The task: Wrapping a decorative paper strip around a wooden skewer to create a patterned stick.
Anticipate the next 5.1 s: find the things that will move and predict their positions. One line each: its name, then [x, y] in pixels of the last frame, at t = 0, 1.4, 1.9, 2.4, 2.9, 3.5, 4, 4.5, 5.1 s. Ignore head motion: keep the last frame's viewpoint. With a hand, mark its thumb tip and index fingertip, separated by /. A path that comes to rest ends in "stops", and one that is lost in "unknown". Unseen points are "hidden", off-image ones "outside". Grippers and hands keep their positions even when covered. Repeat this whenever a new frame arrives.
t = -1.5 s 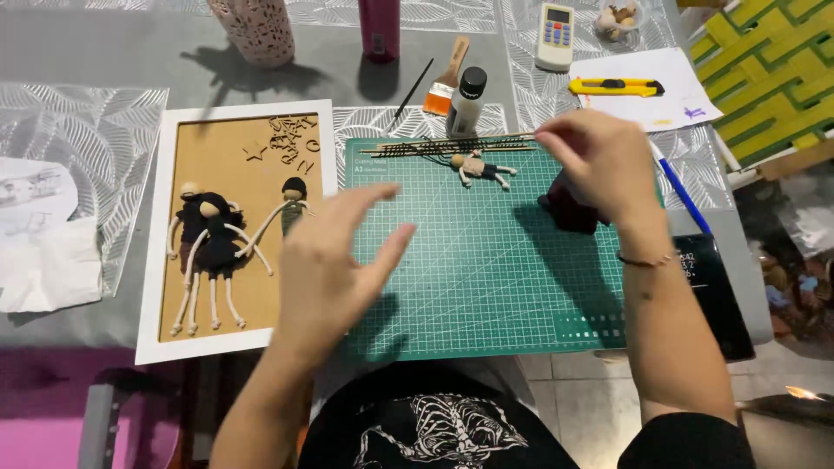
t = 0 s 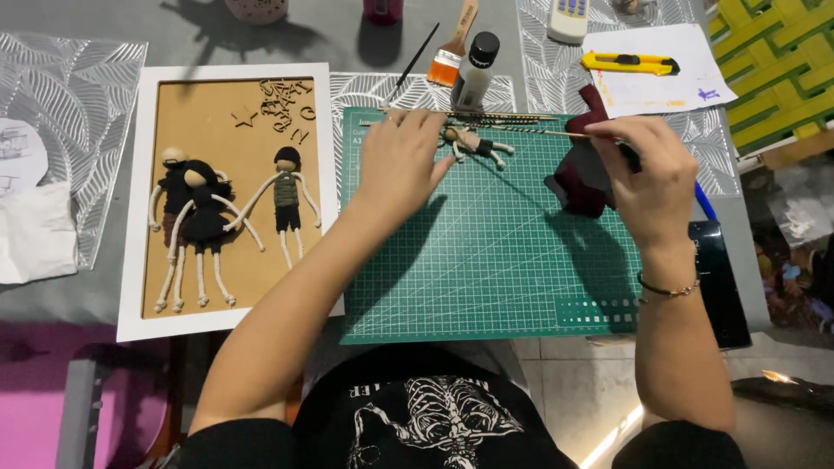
wooden skewer wrapped with black cord: [502, 128] [424, 248] [414, 250] [423, 266] [432, 270] [431, 268] [421, 257] [422, 254] [426, 240]
left hand: [453, 160]/[438, 126] [467, 258]/[469, 249] [466, 260]/[464, 252] [475, 265]/[471, 259] [479, 265]/[479, 262] [489, 273]/[486, 258] [488, 272]/[485, 267] stops
right hand: [596, 135]/[594, 128] [532, 270]/[541, 271] [509, 273]/[512, 265] [490, 264]/[490, 261] [492, 262]/[493, 260] [499, 263]/[504, 263] [500, 273]/[502, 271] [501, 273]/[503, 274] [507, 270]/[510, 271]

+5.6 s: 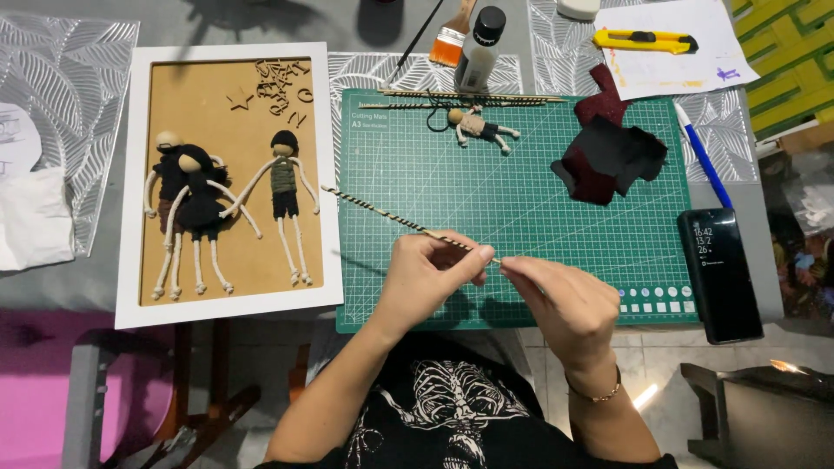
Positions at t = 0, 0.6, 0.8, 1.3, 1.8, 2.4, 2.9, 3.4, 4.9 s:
wooden skewer wrapped with black cord: [425, 229] [424, 240] [423, 250] [426, 262] [431, 264] [426, 253] [426, 250] [430, 251] [438, 237]
left hand: [488, 252]/[490, 260] [491, 261]/[492, 267] [490, 266]/[491, 267] [494, 271]/[492, 265] [492, 268]/[492, 261] [486, 269]/[486, 262] [492, 267]/[493, 265] [495, 266]/[495, 269] [502, 269]/[499, 277]

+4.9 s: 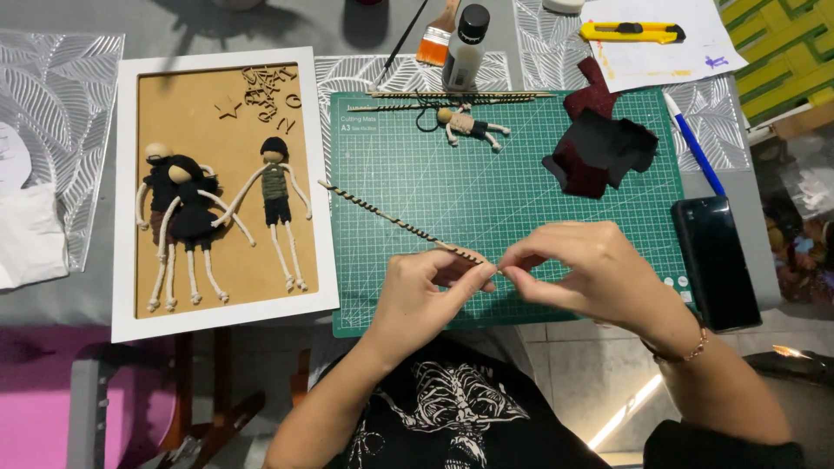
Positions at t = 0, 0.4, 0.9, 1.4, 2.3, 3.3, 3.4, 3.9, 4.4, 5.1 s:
wooden skewer wrapped with black cord: [430, 238] [438, 236] [438, 235] [438, 236] [438, 239] [428, 252] [429, 251] [442, 260] [465, 253] [465, 248]
small scrap of pale tape: hidden hidden hidden hidden hidden hidden [508, 268] [540, 238] [568, 211] [568, 211]
left hand: [495, 268]/[492, 276] [501, 269]/[494, 274] [502, 269]/[495, 276] [504, 269]/[496, 276] [504, 274]/[501, 278] [499, 277]/[500, 272] [496, 277]/[496, 271] [487, 293]/[483, 295] [505, 287]/[501, 297] [472, 270]/[479, 251]
right hand: [505, 271]/[504, 272] [510, 271]/[513, 272] [505, 267]/[514, 271] [516, 273]/[512, 276] [514, 271]/[516, 270] [511, 269]/[507, 267] [515, 256]/[510, 258] [579, 202]/[581, 200] [574, 265]/[564, 243] [520, 294]/[523, 283]

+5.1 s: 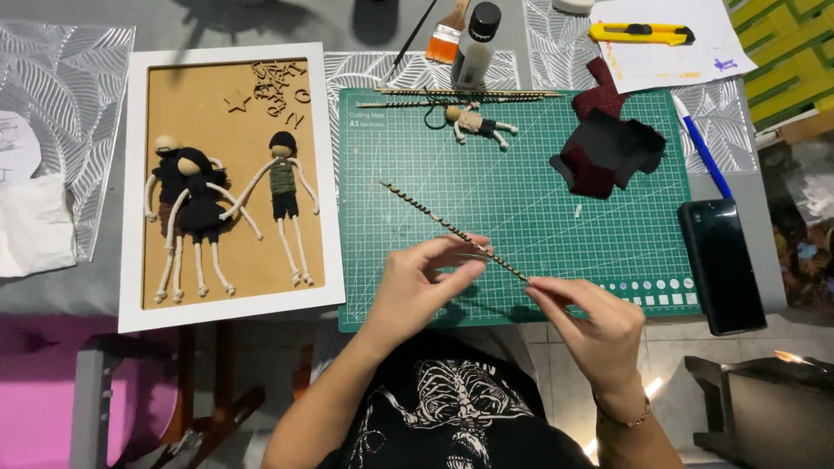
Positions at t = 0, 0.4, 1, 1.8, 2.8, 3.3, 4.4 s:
wooden skewer wrapped with black cord: [474, 245] [473, 253] [473, 253] [472, 258] [479, 265] [482, 271] [490, 268]
left hand: [482, 267]/[488, 249] [468, 258]/[477, 252] [467, 257]/[475, 254] [475, 255]/[474, 263] [482, 264]/[480, 263] [488, 272]/[489, 267] [495, 266]/[495, 265]
right hand: [528, 292]/[531, 281] [528, 295]/[527, 285] [530, 304]/[525, 288] [540, 302]/[536, 281] [502, 277]/[498, 275] [502, 272]/[497, 269] [506, 260]/[505, 263]

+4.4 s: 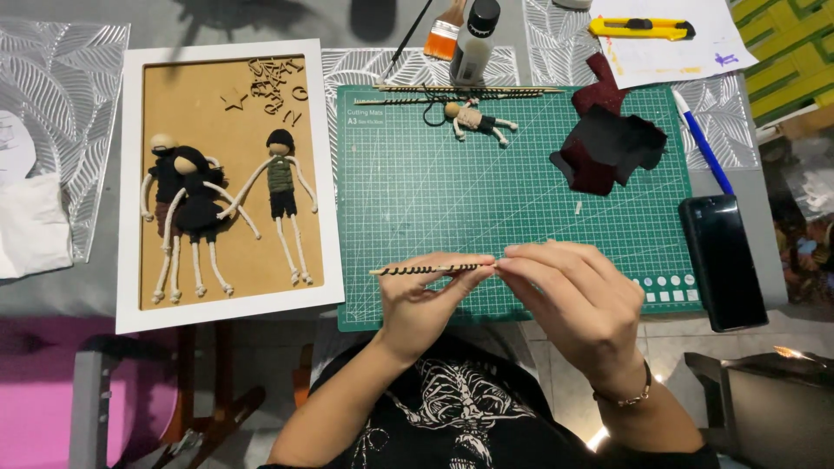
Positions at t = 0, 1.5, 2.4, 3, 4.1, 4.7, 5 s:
wooden skewer wrapped with black cord: [487, 266] [494, 260] [500, 237] [518, 235] [511, 227] [520, 232] [520, 234]
left hand: [492, 264]/[493, 263] [496, 263]/[494, 259] [508, 249]/[504, 241] [511, 252]/[507, 249] [507, 248]/[509, 237] [511, 259]/[509, 248] [512, 261]/[514, 251]
right hand: [503, 258]/[502, 261] [501, 266]/[509, 265] [514, 239]/[518, 238] [530, 233]/[524, 234] [582, 214]/[587, 214] [545, 230]/[551, 230] [527, 243]/[527, 237]

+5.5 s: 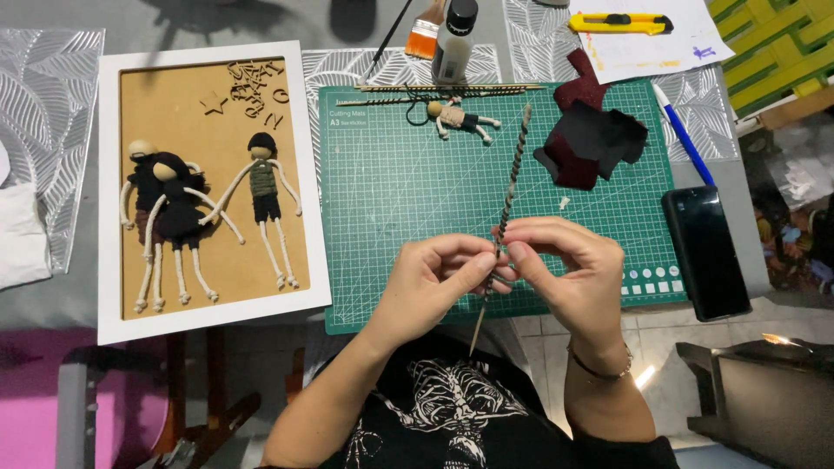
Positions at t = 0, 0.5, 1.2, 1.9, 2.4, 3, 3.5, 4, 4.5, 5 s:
wooden skewer wrapped with black cord: [500, 237] [499, 237] [508, 242] [508, 243] [503, 243] [504, 245] [509, 238] [505, 235] [461, 249] [433, 242]
left hand: [495, 260]/[504, 252] [495, 259]/[503, 250] [500, 257]/[508, 253] [499, 257]/[507, 254] [495, 263]/[506, 256] [495, 266]/[506, 274] [502, 263]/[512, 258] [487, 241]/[486, 232] [457, 262]/[456, 256] [437, 251]/[434, 250]
right hand: [510, 244]/[507, 240] [501, 248]/[507, 244] [508, 241]/[512, 246] [506, 242]/[510, 249] [504, 246]/[507, 251] [505, 254]/[506, 254] [507, 254]/[511, 254] [511, 234]/[513, 239] [466, 245]/[467, 251] [436, 249]/[442, 248]

